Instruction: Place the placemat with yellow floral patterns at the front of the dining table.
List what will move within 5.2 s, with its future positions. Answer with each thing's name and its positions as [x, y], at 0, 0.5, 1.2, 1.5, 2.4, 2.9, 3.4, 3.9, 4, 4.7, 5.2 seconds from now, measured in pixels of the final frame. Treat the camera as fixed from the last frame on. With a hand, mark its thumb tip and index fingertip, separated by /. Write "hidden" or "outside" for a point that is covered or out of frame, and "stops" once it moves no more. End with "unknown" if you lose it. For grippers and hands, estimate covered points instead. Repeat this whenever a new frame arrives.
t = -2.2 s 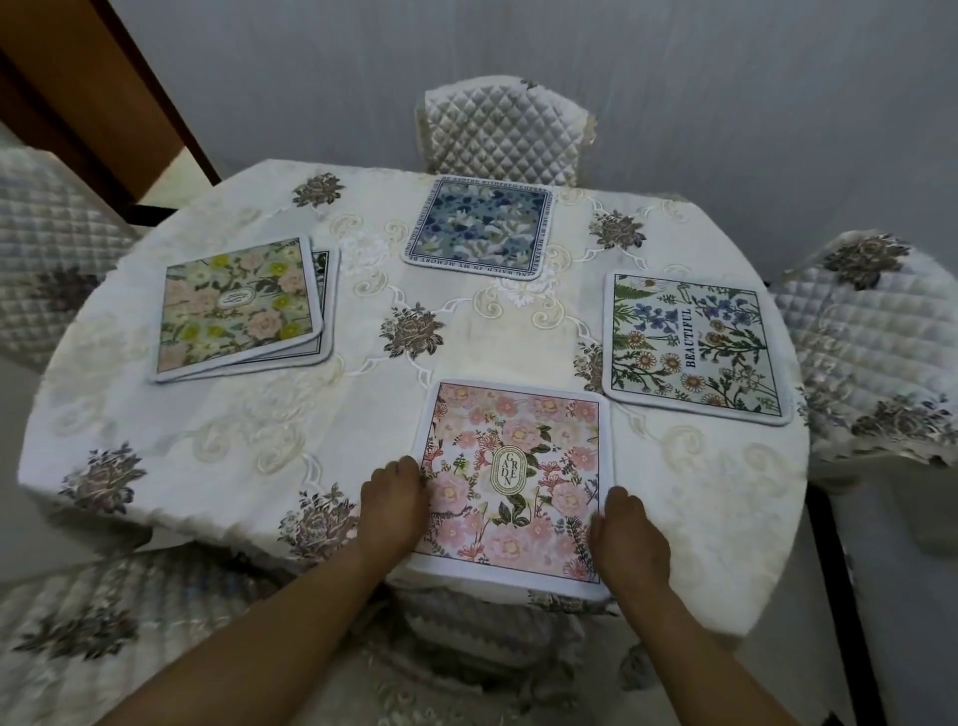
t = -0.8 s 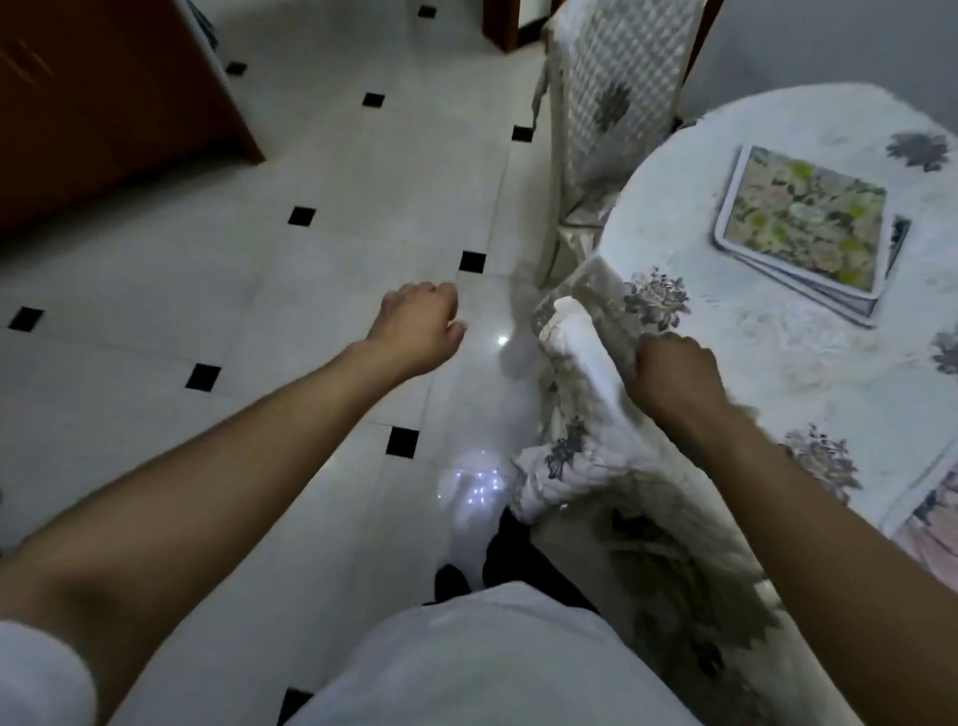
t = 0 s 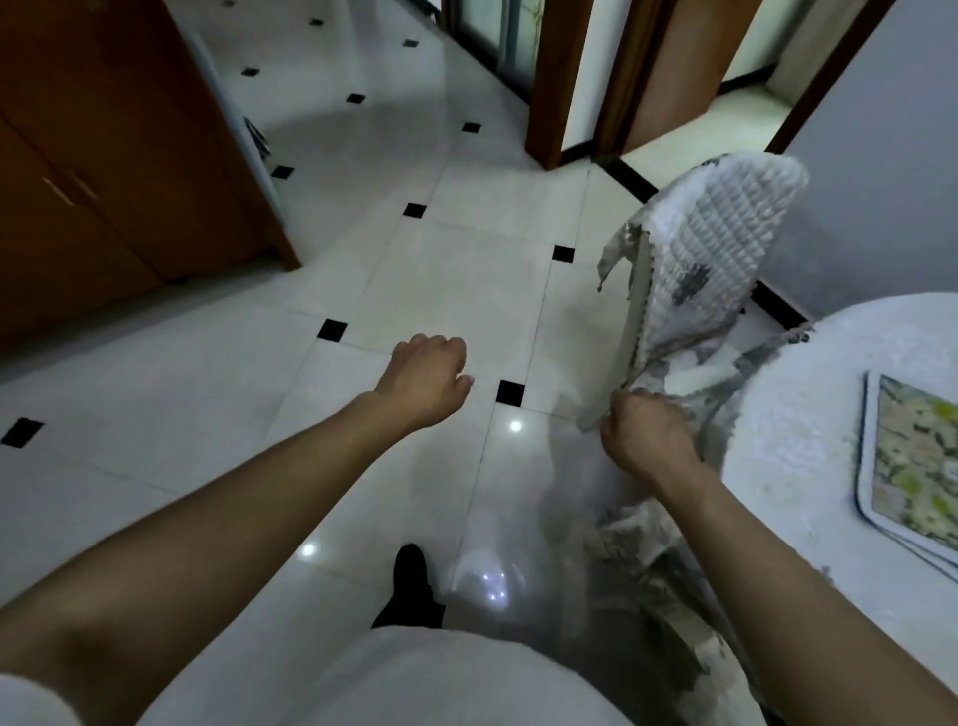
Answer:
yellow floral placemat: [919, 464] [919, 464] [919, 464] [919, 464] outside outside outside outside outside outside outside
left hand: [468, 372]/[452, 369] [603, 274]/[591, 268] [775, 253]/[769, 251] [854, 278]/[845, 272] [926, 383]/[918, 381] outside [893, 329]/[890, 331] [911, 412]/[899, 397] [896, 460]/[888, 435] [883, 583]/[872, 581] [901, 607]/[883, 617]
right hand: [613, 420]/[623, 420] [706, 365]/[715, 368] [845, 347]/[855, 356] [888, 399]/[896, 413] outside outside outside outside outside outside outside

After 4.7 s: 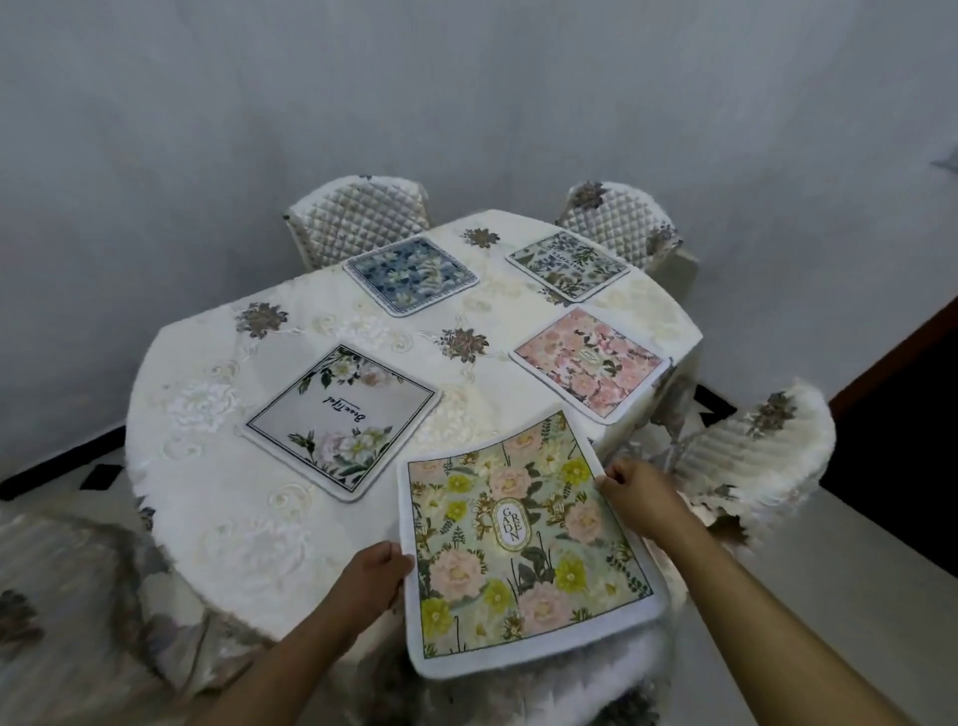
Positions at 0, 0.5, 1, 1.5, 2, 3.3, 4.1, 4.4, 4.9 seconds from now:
yellow floral placemat: [516, 531] [500, 487] [473, 480] [446, 462] [443, 457] [447, 464] [448, 466] [444, 455] [444, 455]
white floral placemat: [343, 415] [343, 415] [343, 415] [343, 415] [343, 415] [337, 420] [224, 449] [236, 471] [245, 475]
left hand: [407, 561]/[407, 578] [424, 528]/[432, 539] [411, 527]/[416, 539] [384, 509]/[393, 517] [383, 501]/[384, 514] [338, 452]/[318, 486] [222, 461]/[219, 472] [260, 516]/[261, 519] [286, 524]/[289, 530]
right hand: [600, 478]/[616, 496] [556, 428]/[569, 435] [523, 419]/[536, 428] [494, 411]/[506, 416] [493, 411]/[504, 415] [495, 417]/[506, 414] [495, 418]/[505, 416] [442, 432]/[430, 422] [405, 466]/[395, 457]

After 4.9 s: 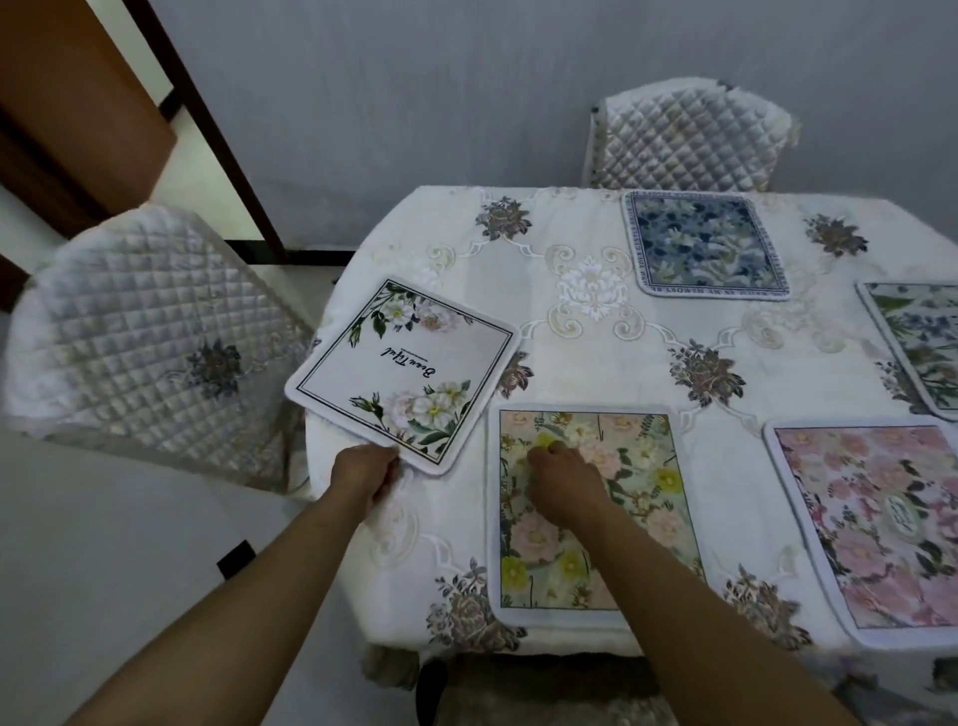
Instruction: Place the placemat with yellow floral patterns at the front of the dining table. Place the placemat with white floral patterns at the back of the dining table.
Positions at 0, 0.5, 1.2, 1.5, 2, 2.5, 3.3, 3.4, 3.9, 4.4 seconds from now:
left hand: [397, 452]/[395, 462] [358, 485]/[348, 494] [185, 517]/[179, 519] [93, 459]/[104, 444] [7, 368]/[15, 350] outside outside outside [161, 65]/[172, 64] [323, 112]/[337, 113]
right hand: [538, 484]/[535, 463] [603, 551]/[602, 546] [417, 512]/[436, 504] [266, 480]/[300, 466] [124, 362]/[165, 358] outside/[21, 244] [37, 134]/[63, 142] [56, 116]/[81, 124] [207, 91]/[220, 102] [288, 190]/[280, 201]

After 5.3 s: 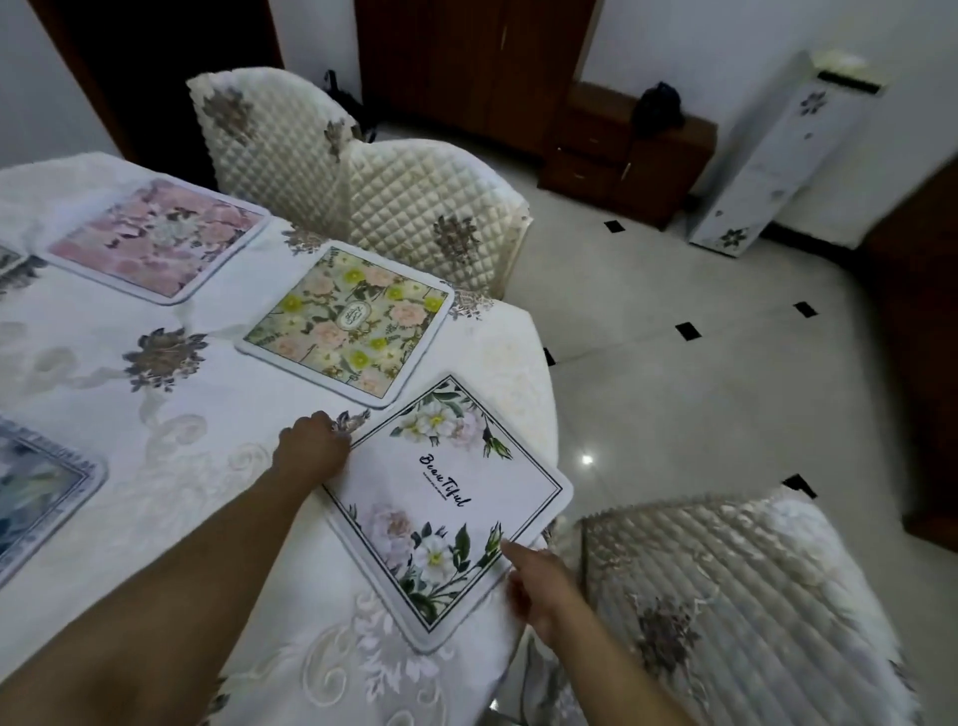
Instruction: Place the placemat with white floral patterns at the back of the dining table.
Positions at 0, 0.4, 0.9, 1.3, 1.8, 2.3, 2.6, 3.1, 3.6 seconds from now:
white floral placemat: [442, 501] [448, 505] [470, 548] [487, 617] [482, 584] [443, 540] [438, 542] [434, 542] [429, 542]
left hand: [341, 436]/[324, 435] [346, 474]/[334, 479] [359, 654]/[352, 681] outside outside [454, 699]/[473, 715] [451, 685]/[467, 699] [448, 676]/[435, 700] [445, 643]/[431, 658]
right hand: [500, 549]/[506, 560] [517, 557]/[509, 556] [578, 507]/[602, 523] [582, 491]/[598, 512] [538, 452]/[557, 467] [480, 439]/[493, 444] [473, 443]/[485, 447] [487, 444]/[472, 441] [496, 485]/[474, 481]

